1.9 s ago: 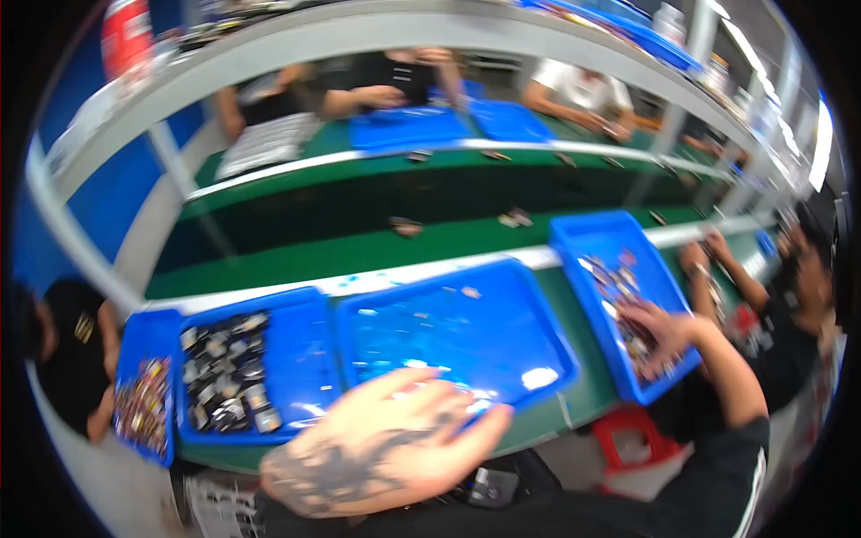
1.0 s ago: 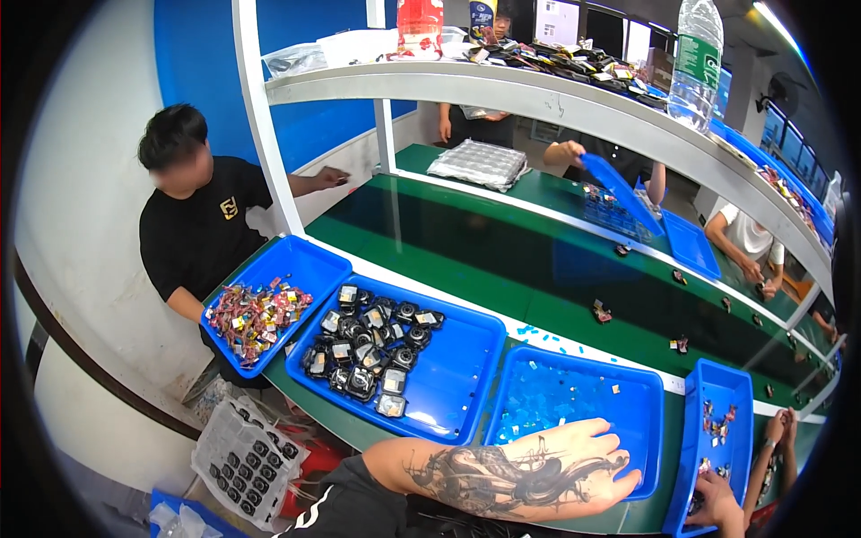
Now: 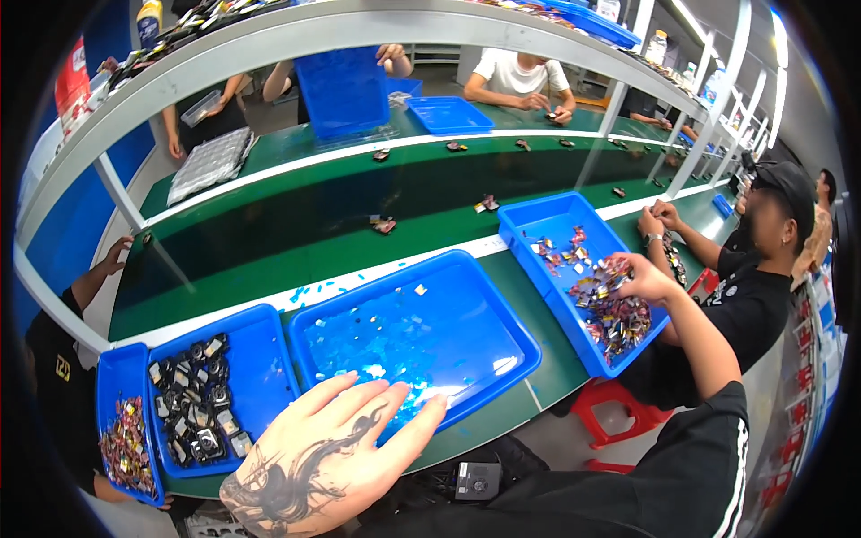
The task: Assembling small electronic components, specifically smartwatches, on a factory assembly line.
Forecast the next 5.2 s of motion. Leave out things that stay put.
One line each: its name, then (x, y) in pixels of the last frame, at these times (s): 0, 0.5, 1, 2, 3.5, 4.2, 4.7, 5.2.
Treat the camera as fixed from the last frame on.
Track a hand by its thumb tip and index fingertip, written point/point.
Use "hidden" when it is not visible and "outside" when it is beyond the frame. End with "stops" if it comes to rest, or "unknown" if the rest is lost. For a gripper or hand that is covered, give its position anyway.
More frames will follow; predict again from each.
handful of small pink circuit boards: (605, 286) (527, 271) (478, 324) (462, 310) (462, 310) hidden hidden hidden
handful of small pink circuit boards: hidden hidden hidden (609, 313) (597, 301) (451, 300) (452, 306) hidden
left hand: (409, 446)/(433, 403) (353, 461)/(403, 409) (367, 438)/(423, 391) (399, 453)/(429, 398) (400, 448)/(427, 392) (409, 457)/(440, 404) (385, 459)/(427, 402) (374, 425)/(402, 361)
right hand: (615, 298)/(604, 271) (488, 284)/(461, 243) (430, 327)/(421, 295) (559, 285)/(543, 269) (598, 303)/(589, 288) (472, 315)/(458, 292) (505, 267)/(493, 249) (554, 285)/(540, 288)

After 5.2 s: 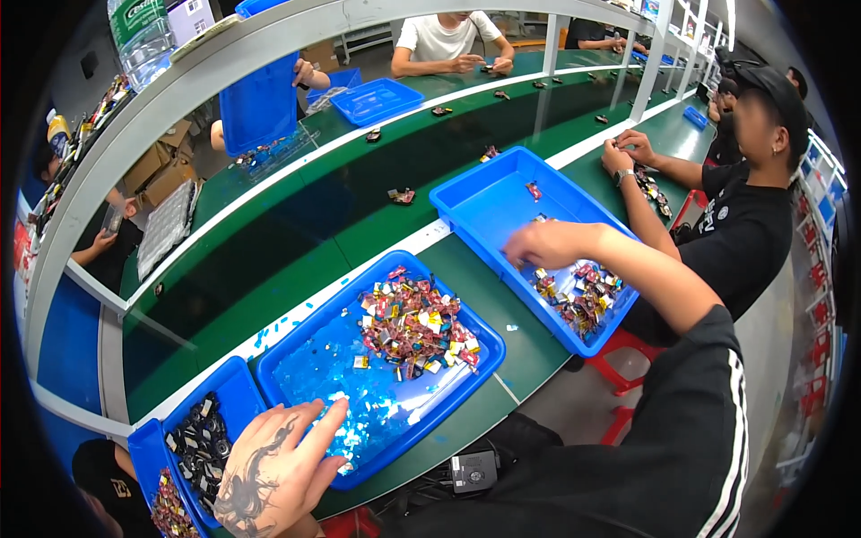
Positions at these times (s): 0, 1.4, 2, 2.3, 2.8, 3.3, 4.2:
small dark watch part: hidden (212, 471) (188, 453) hidden hidden hidden hidden
left hand: (338, 468)/(342, 409) (224, 476)/(208, 470) (186, 441)/(181, 436) unknown
right hand: (526, 261)/(511, 266) (570, 275)/(559, 259) (489, 380)/(484, 377) (468, 399)/(464, 398) (484, 408)/(476, 405) (468, 392)/(459, 393) (400, 328)/(391, 324)

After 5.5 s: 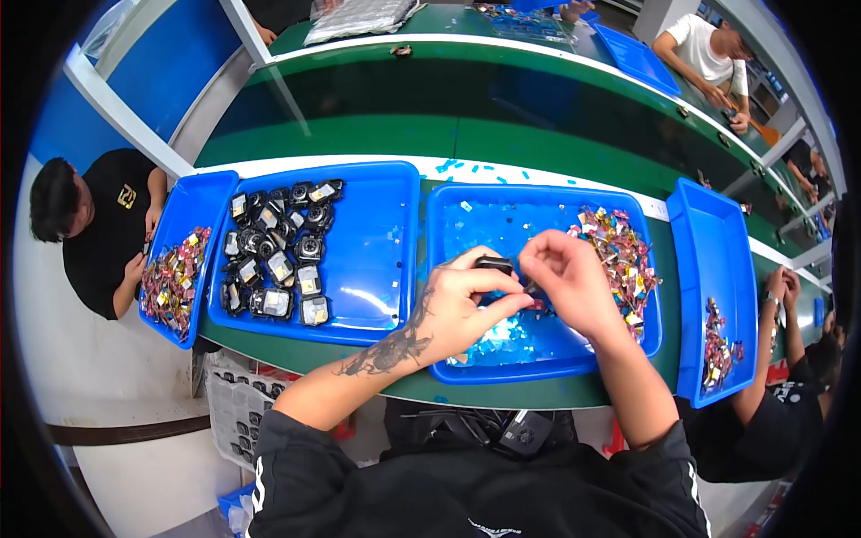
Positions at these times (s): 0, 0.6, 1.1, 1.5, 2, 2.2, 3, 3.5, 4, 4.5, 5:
black smartwatch case: (492, 268) (478, 270) (492, 263) (506, 254) (512, 260) (520, 263) (512, 258) (512, 274) (515, 276) (504, 270) (494, 270)
pink circuit board with battery: (533, 295) (512, 287) (500, 296) (508, 286) (514, 291) (520, 295) (528, 299) (531, 306) (530, 304) (514, 296) (509, 294)
left hand: (519, 305)/(516, 293) (510, 276)/(520, 254) (511, 280)/(525, 243) (512, 287)/(525, 245) (514, 296)/(529, 257) (511, 297)/(525, 263) (499, 292)/(531, 278) (511, 306)/(521, 290) (522, 309)/(530, 299) (523, 301)/(535, 263) (524, 297)/(529, 248)
right hand: (526, 258)/(521, 257) (541, 271)/(541, 261) (533, 271)/(539, 258) (530, 281)/(535, 273) (528, 286)/(533, 282) (529, 287)/(544, 290) (531, 307)/(535, 289) (542, 304)/(548, 291) (542, 302)/(555, 283) (539, 290)/(557, 271) (538, 287)/(557, 265)

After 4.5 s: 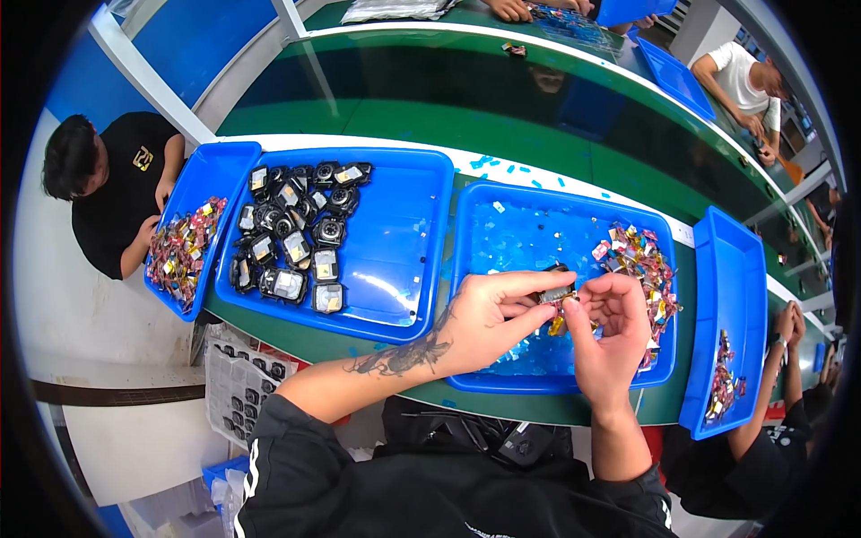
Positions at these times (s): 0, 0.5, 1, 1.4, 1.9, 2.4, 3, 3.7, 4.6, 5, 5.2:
black smartwatch case: (554, 286) (553, 284) (558, 280) (588, 174) (634, 172) stops
pink circuit board with battery: (560, 315) (563, 312) (557, 307) (593, 190) (649, 182) stops
black smartwatch case: (326, 265) (326, 265) (326, 265) (326, 265) (332, 256) (540, 248) (548, 270) (519, 257) (530, 271) (477, 254) (498, 253)
pink circuit board with battery: hidden hidden hidden hidden hidden hidden (579, 322) (557, 276) (573, 300) (527, 320) (540, 312)
left hand: (549, 312)/(566, 274) (551, 307)/(562, 257) (549, 301)/(560, 265) (456, 269)/(451, 223) (341, 246)/(324, 231) (550, 240)/(545, 217) (562, 326)/(571, 312) (552, 276)/(553, 271) (561, 291)/(551, 266) (502, 265)/(492, 253) (519, 267)/(512, 252)
right hand: (567, 302)/(588, 285) (566, 299)/(589, 279) (559, 299)/(575, 265) (593, 180)/(594, 152) (602, 123)/(605, 118) (585, 292)/(599, 286) (581, 319)/(588, 303) (567, 292)/(564, 263) (582, 289)/(577, 273) (538, 320)/(533, 309) (546, 316)/(536, 304)

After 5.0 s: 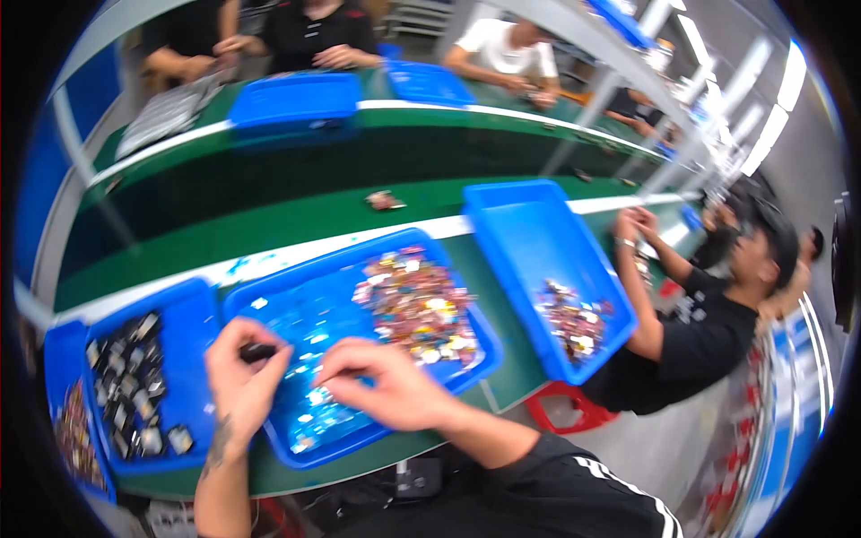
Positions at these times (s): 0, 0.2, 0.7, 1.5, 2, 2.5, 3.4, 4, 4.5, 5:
black smartwatch case: (257, 352) (274, 344) (308, 340) (302, 339) (313, 346) (290, 332) (311, 363) (312, 350) (316, 349) (319, 212)
pink circuit board with battery: (320, 389) (343, 378) (303, 380) (285, 379) (296, 384) (297, 370) (318, 388) (319, 366) (320, 361) (324, 222)
left hand: (287, 350)/(270, 344) (298, 345)/(286, 336) (330, 344)/(333, 323) (323, 353)/(327, 315) (330, 358)/(335, 321) (320, 360)/(334, 329) (340, 372)/(342, 352) (340, 364)/(343, 337) (342, 365)/(325, 313) (255, 403)/(242, 381)
right hand: (330, 384)/(321, 378) (332, 378)/(322, 372) (341, 363)/(333, 343) (339, 347)/(339, 339) (346, 342)/(364, 336) (358, 360)/(355, 338) (371, 357)/(371, 351) (355, 358)/(369, 324) (351, 363)/(354, 317) (331, 220)/(342, 193)

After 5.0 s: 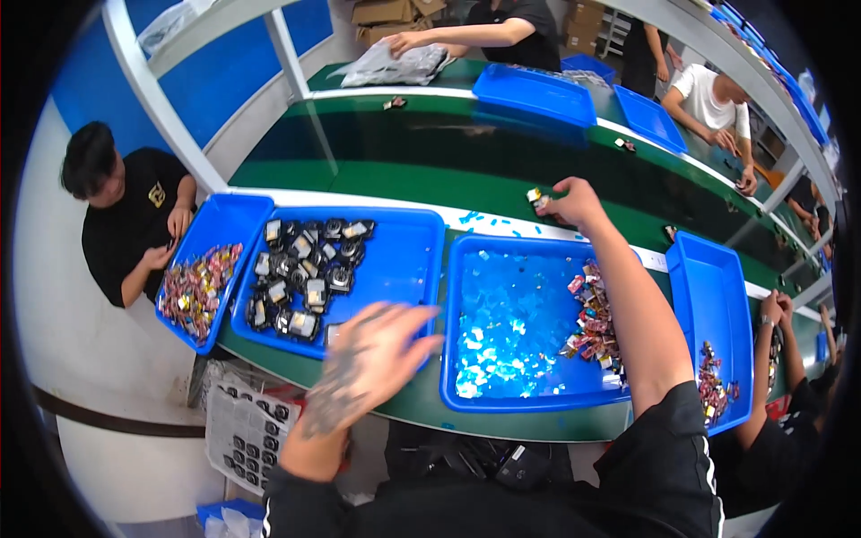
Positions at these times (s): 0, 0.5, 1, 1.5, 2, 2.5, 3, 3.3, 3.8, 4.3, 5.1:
black smartwatch case: (540, 199) (578, 210) stops
pink circuit board with battery: (542, 210) (582, 218) stops
black smartwatch case: (335, 335) (335, 335) (325, 334) (506, 278) (505, 282) (490, 287) (511, 287) (514, 303) (502, 313) (496, 278) (525, 298)
pink circuit board with battery: hidden hidden hidden hidden (616, 299) (630, 303) (596, 321) (545, 334) (534, 334) (517, 321) (514, 335)
left hand: (432, 339)/(429, 315) (301, 337)/(299, 309) (312, 334)/(317, 307) (516, 279)/(515, 270) (508, 287)/(509, 265) (512, 301)/(518, 291) (530, 332)/(542, 309) (534, 339)/(535, 326) (529, 332)/(531, 330) (461, 267)/(468, 251) (512, 323)/(523, 295)
right hand: (540, 211)/(554, 191) (555, 304)/(563, 286) (600, 304)/(601, 300) (581, 317)/(582, 303) (622, 296)/(624, 292) (630, 302)/(636, 301) (597, 319)/(604, 314) (547, 327)/(554, 321) (556, 322)/(549, 300) (528, 324)/(525, 313) (528, 318)/(534, 312)

